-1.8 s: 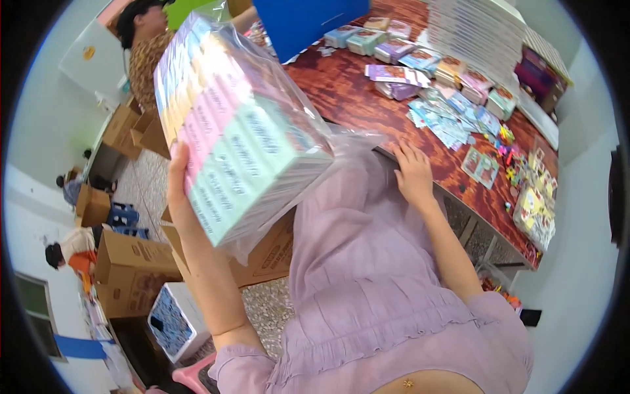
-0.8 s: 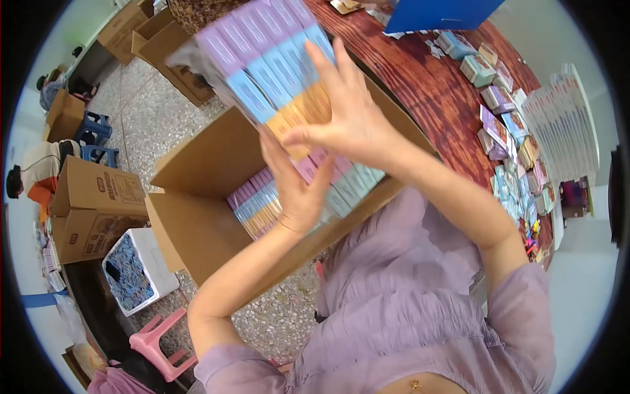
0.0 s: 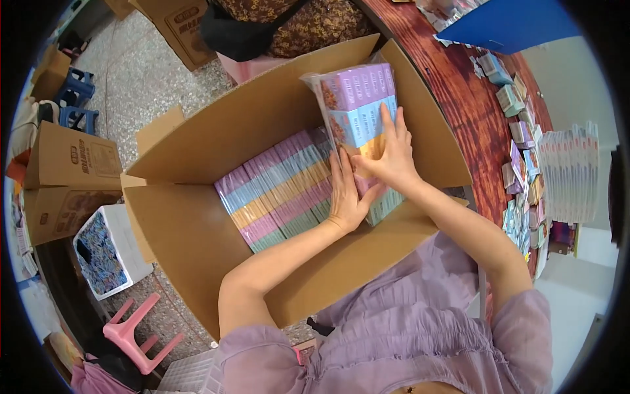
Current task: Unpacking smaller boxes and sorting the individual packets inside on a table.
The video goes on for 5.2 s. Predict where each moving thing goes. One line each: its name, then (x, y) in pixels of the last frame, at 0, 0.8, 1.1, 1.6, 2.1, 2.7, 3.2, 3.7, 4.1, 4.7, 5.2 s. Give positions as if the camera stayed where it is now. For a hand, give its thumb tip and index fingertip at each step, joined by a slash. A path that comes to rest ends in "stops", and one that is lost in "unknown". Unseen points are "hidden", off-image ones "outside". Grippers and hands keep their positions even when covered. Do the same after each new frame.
plastic-wrapped pack of pastel boxes: (362, 138) (348, 148) (339, 153) (331, 157) (334, 161) (332, 169) (337, 168) (339, 167) (336, 169) stops
left hand: (380, 185)/(335, 150) (347, 169)/(324, 156) (337, 170)/(322, 162) (327, 166)/(331, 172) (323, 159)/(324, 159) (310, 151)/(315, 156) (318, 142)/(325, 156) (315, 145)/(323, 158) (318, 143)/(316, 164) (330, 167)/(309, 155) (344, 177)/(332, 152)
right hand: (356, 161)/(386, 104) (358, 165)/(374, 122) (353, 167)/(364, 129) (352, 171)/(352, 133) (342, 157)/(357, 127) (325, 143)/(344, 136) (336, 140)/(349, 141) (338, 156)/(351, 137) (336, 157)/(346, 145) (336, 157)/(347, 142) (339, 153)/(347, 137)

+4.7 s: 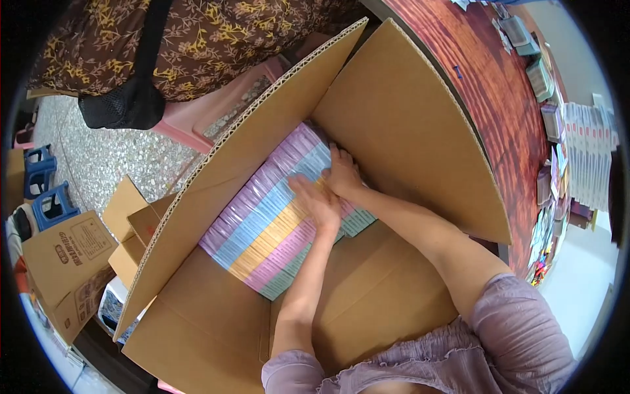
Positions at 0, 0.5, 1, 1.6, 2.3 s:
plastic-wrapped pack of pastel boxes: (323, 180) (324, 182) (326, 180) (319, 165) (329, 172)
left hand: (320, 187)/(291, 180) (339, 192)/(318, 167) (340, 189)/(324, 162) (351, 179)/(338, 157) (351, 213)/(342, 180)
right hand: (324, 172)/(333, 147) (327, 164)/(332, 140) (321, 179)/(328, 157) (282, 193)/(281, 175) (511, 268)/(512, 240)

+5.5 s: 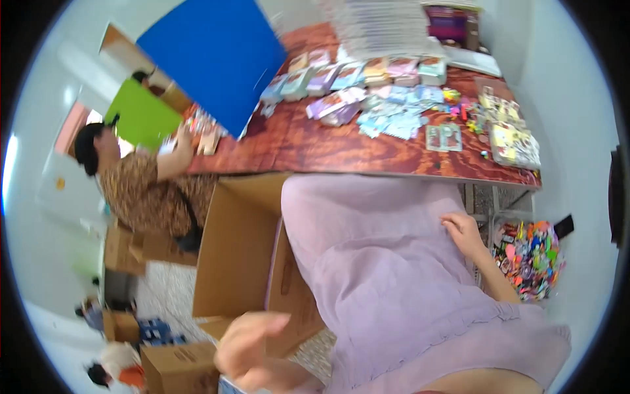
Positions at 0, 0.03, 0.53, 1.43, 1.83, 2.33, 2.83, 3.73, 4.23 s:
white cardboard display tray: outside outside outside outside outside outside outside (281, 123) (274, 129)
left hand: (278, 374)/(266, 340) (287, 338)/(276, 297) (326, 231)/(325, 228) (351, 217)/(348, 220) (338, 179)/(339, 169) outside outside (275, 158)/(277, 157) (277, 154)/(276, 156)
right hand: (447, 226)/(444, 220) (450, 221)/(447, 216) (453, 245)/(451, 245) (460, 256)/(461, 258) (468, 256)/(469, 256) (469, 270)/(468, 271) (471, 284)/(470, 284) (468, 271)/(467, 270) (474, 280)/(473, 279)

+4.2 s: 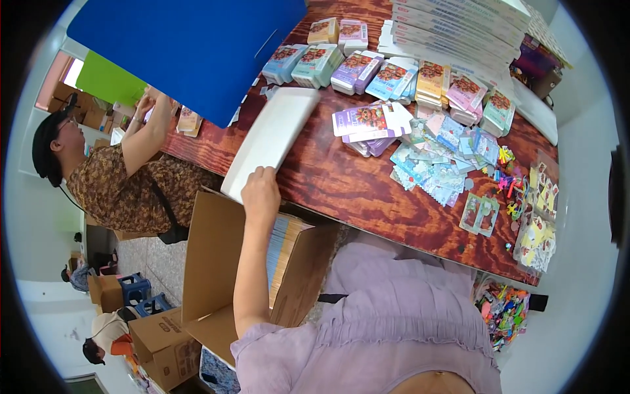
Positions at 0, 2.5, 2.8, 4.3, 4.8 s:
white cardboard display tray: (271, 142) (287, 143) stops
small purple printed box: (369, 120) (369, 120) (369, 120) (346, 196) (360, 201)

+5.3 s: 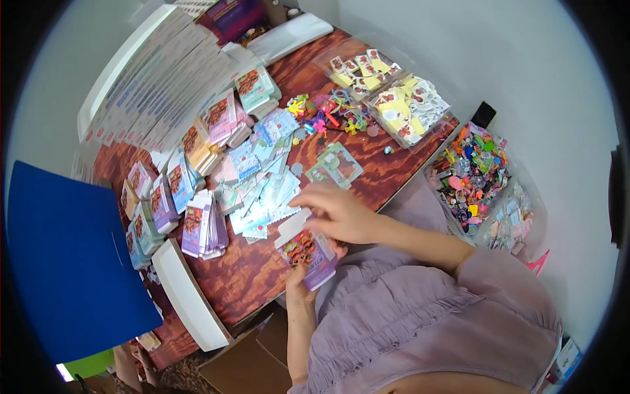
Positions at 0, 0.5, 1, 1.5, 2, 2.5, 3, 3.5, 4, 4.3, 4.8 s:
small purple printed box: (307, 251) (323, 254) (327, 252) (326, 273) (330, 276) (322, 268) (317, 266) (335, 253) (329, 262) (335, 264) (333, 268)
left hand: (301, 268)/(318, 234) (343, 263)/(332, 245) (300, 262)/(306, 246) (311, 278)/(292, 261) (322, 279)/(305, 268) (316, 276)/(298, 266) (311, 274)/(293, 264) (331, 264)/(312, 251) (325, 266)/(294, 251) (333, 266)/(302, 248) (328, 267)/(304, 246)
right hand: (309, 225)/(298, 215) (331, 254)/(325, 243) (328, 240)/(322, 231) (324, 258)/(319, 247) (326, 263)/(321, 258) (367, 200)/(370, 196) (448, 131)/(448, 131) (348, 241)/(338, 232) (331, 246)/(322, 235) (335, 249)/(332, 243) (345, 250)/(331, 246)

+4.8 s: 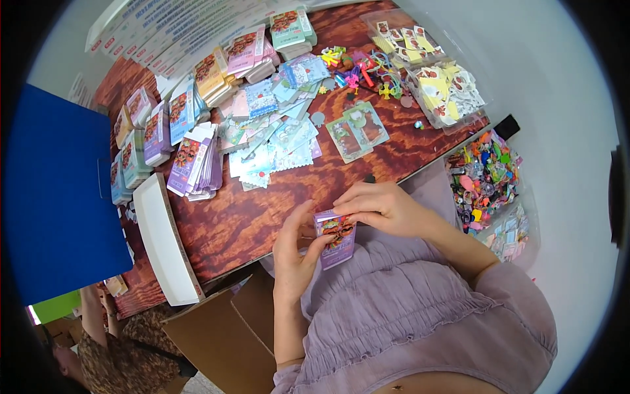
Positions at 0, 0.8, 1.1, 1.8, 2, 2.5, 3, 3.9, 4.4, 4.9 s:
small purple printed box: (335, 237) (274, 210) (301, 197) (316, 206) (317, 208) (290, 202) (316, 197) (323, 181) (326, 172) (321, 176)
green picture card: (366, 124) (366, 124) (358, 120) (337, 170) (332, 176) hidden hidden hidden hidden hidden
left hand: (328, 235)/(307, 206) (306, 222)/(260, 195) (311, 215)/(275, 181) (330, 230)/(297, 200) (336, 233)/(304, 196) (312, 222)/(277, 193) (319, 219)/(293, 184) (336, 199)/(307, 165) (334, 193)/(302, 161) (332, 196)/(299, 164)
right hand: (353, 219)/(339, 211) (362, 144)/(371, 121) (365, 145)/(370, 119) (356, 190)/(353, 184) (350, 209)/(342, 203) (347, 193)/(340, 174) (372, 184)/(373, 176) (338, 170)/(339, 167) (389, 82)/(388, 75) (389, 45)/(389, 48)

